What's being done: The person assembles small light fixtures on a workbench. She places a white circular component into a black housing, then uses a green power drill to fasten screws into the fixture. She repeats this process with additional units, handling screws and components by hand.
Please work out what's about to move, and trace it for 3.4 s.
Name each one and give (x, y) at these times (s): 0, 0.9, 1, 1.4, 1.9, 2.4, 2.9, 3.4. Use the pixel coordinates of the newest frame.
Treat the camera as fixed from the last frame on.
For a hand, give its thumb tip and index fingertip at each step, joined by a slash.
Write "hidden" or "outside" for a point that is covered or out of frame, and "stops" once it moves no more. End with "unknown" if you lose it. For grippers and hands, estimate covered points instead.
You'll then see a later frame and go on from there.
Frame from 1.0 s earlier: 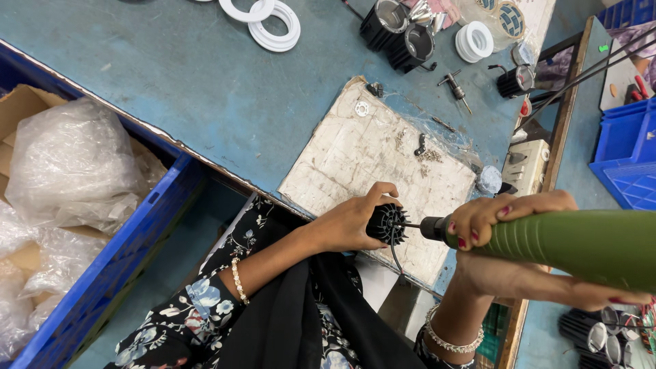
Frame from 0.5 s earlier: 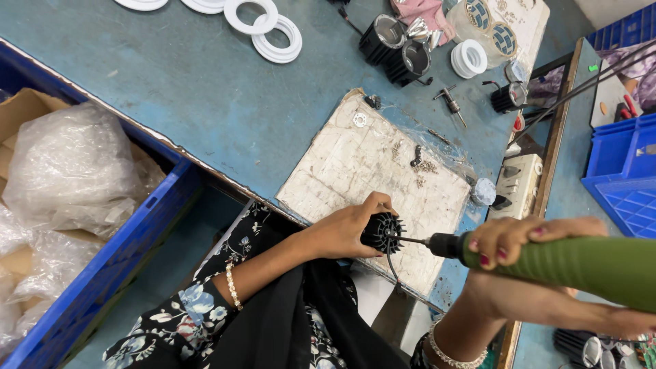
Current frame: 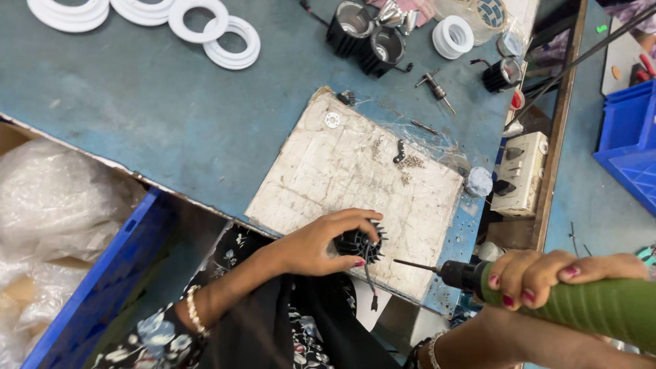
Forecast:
green power drill: (579, 302) (574, 310) (575, 308) (575, 308) (538, 322) (526, 316) (534, 299) (542, 300)
left hand: (360, 265)/(371, 239) (359, 262)/(367, 254) (359, 261)/(367, 254) (364, 207)/(361, 203) (360, 220)/(357, 195) (369, 232)/(358, 189) (366, 236)/(351, 189) (366, 238)/(356, 198)
right hand: outside/(568, 289) (650, 364)/(543, 281) (647, 366)/(537, 284) (628, 350)/(540, 286) (535, 298)/(512, 328) (518, 296)/(500, 318) (548, 295)/(522, 281) (561, 309)/(516, 276)

